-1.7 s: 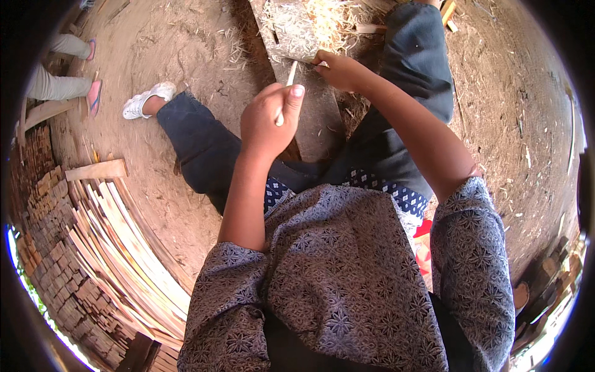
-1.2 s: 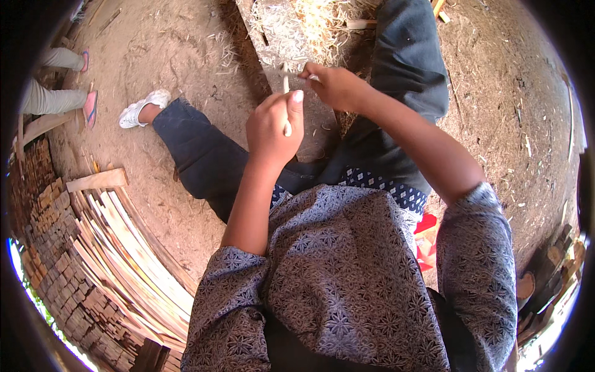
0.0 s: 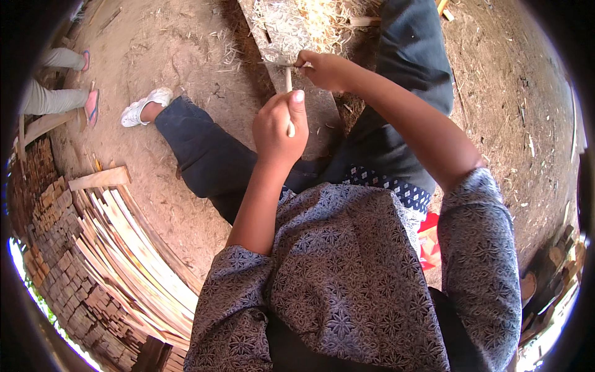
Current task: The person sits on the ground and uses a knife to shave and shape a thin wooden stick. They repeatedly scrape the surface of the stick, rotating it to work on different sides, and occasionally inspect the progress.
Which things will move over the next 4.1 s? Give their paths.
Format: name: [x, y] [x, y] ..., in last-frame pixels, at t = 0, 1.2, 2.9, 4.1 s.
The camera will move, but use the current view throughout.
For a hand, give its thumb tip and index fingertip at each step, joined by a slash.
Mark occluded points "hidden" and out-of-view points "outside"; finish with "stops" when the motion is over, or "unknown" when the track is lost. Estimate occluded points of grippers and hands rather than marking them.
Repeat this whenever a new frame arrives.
thin pale wooden stick: [290, 97] [284, 91] [235, 84] [242, 78]
small curved knife: [296, 66] [302, 61] [320, 80] [320, 79]
left hand: [297, 91]/[297, 106] [282, 85]/[290, 104] [183, 80]/[212, 74] [213, 70]/[228, 64]
right hand: [300, 74]/[299, 68] [307, 70]/[308, 66] [326, 89]/[321, 74] [326, 90]/[321, 74]

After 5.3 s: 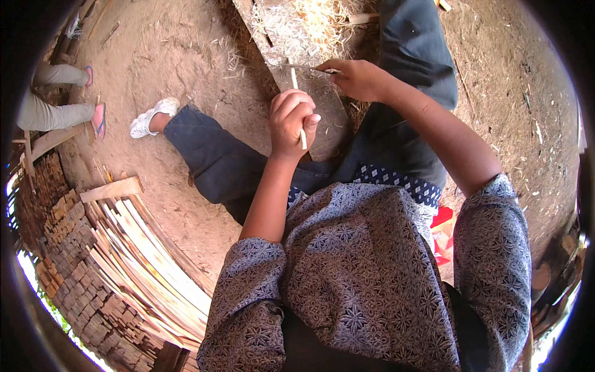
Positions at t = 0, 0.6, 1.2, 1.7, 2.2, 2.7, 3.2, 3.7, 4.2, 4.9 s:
thin pale wooden stick: [298, 104] [302, 100] [302, 104] [304, 98] [309, 101] [310, 101] [318, 104] [315, 102] [286, 104] [287, 104]
small curved knife: [318, 70] [313, 58] [315, 62] [299, 58] [304, 56] [314, 67] [298, 53] [317, 59] [305, 64] [311, 55]
left hand: [326, 115]/[310, 115] [328, 104]/[317, 111] [318, 107]/[314, 114] [326, 103]/[318, 109] [335, 108]/[324, 113] [340, 111]/[330, 115] [337, 106]/[328, 110] [343, 108]/[331, 111] [281, 104]/[299, 111] [278, 111]/[289, 118]
right hand: [331, 79]/[320, 70] [328, 67]/[319, 61] [324, 70]/[325, 64] [305, 64]/[307, 59] [311, 62]/[313, 55] [323, 71]/[323, 64] [301, 63]/[305, 56] [325, 63]/[327, 59] [313, 69]/[313, 63] [316, 61]/[318, 56]

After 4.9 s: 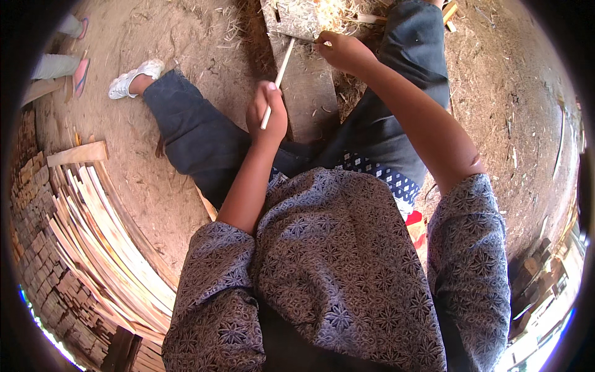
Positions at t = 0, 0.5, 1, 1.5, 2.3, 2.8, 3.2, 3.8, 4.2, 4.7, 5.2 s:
thin pale wooden stick: [279, 81] [284, 83] [274, 79] [301, 81] [297, 81] [291, 80] [291, 81] [299, 79] stops
small curved knife: [312, 40] [309, 50] [317, 48] [319, 47] [311, 51] [297, 52] [294, 51] [310, 48] [314, 48] [317, 56] [295, 51]
left hand: [270, 85]/[277, 95] [283, 93]/[282, 101] [257, 98]/[256, 87] [311, 96]/[294, 90] [300, 93]/[291, 86] [291, 95]/[288, 85] [289, 94]/[287, 87] [303, 94]/[302, 85] [305, 92]/[305, 81] [304, 91]/[302, 77] [304, 91]/[303, 77]
right hand: [317, 47]/[318, 43] [320, 56]/[322, 51] [325, 53]/[325, 47] [327, 54]/[328, 48] [318, 57]/[321, 50] [307, 58]/[308, 50] [303, 58]/[304, 51] [317, 55]/[317, 49] [321, 54]/[323, 46] [329, 65]/[327, 55] [306, 61]/[302, 50]

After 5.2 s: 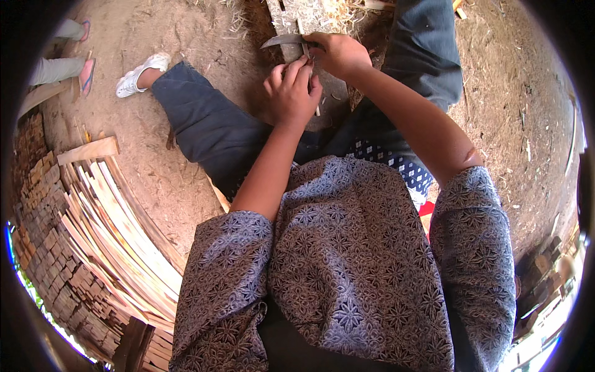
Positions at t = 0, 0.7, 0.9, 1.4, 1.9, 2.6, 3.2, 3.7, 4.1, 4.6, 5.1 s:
small curved knife: [301, 39] [319, 14] [318, 39] [320, 46] [315, 40] [307, 39] [306, 31] outside [302, 34] [325, 11] [332, 1]
left hand: [312, 79]/[310, 65] [314, 79]/[314, 66] [312, 80]/[310, 65] [309, 63]/[274, 57] [308, 63]/[274, 59] [311, 63]/[295, 45] stops
right hand: [313, 48]/[309, 38] [326, 28]/[326, 17] [328, 48]/[327, 39] [330, 58]/[327, 48] [324, 50]/[322, 39] [319, 46]/[317, 37] [317, 29]/[318, 23] [345, 5]/[348, 2] [312, 38]/[312, 33] [332, 20]/[333, 14] [342, 9]/[346, 6]

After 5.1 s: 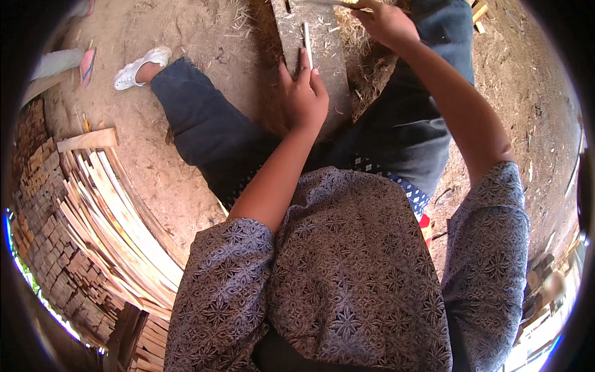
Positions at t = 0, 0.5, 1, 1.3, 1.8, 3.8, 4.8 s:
thin pale wooden stick: [311, 67] [276, 62] [263, 65] [264, 68] [259, 79] [286, 66] [277, 72]
small curved knife: [344, 4] [335, 29] [353, 29] [355, 30] [348, 39] [320, 75] [317, 68]
left hand: [314, 74]/[303, 52] [279, 68]/[274, 54] [254, 54]/[271, 33] [260, 57]/[277, 34] [262, 74]/[264, 68] [274, 47]/[272, 65] [258, 56]/[271, 74]
right hand: [354, 13]/[358, 10] [335, 35]/[336, 36] [350, 34]/[349, 35] [350, 36]/[350, 37] [339, 45]/[342, 43] [330, 92]/[325, 75] [333, 88]/[329, 72]

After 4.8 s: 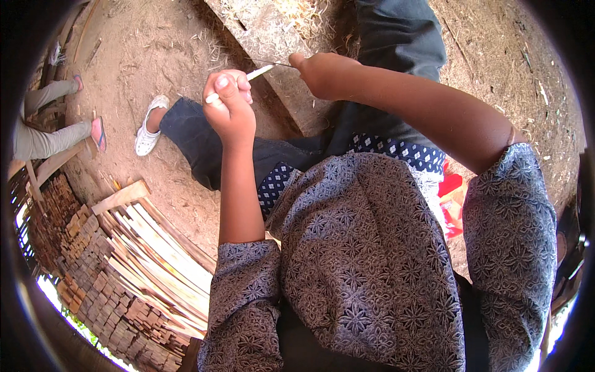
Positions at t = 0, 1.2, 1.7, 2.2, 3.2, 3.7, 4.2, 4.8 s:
thin pale wooden stick: [243, 80] [260, 82] [257, 89] [257, 88] [250, 83] stops
left hand: [219, 74]/[240, 84] [252, 82]/[260, 96] [253, 87]/[259, 100] [252, 91]/[258, 104] [234, 81]/[254, 87] [230, 78]/[246, 87] [232, 73]/[251, 82] [235, 78]/[251, 79]
right hand: [310, 77]/[302, 64] [318, 75]/[316, 67] [315, 75]/[309, 67] [312, 72]/[305, 63] [305, 71]/[303, 63] [303, 73]/[299, 64] [305, 73]/[303, 68] [310, 77]/[308, 71]

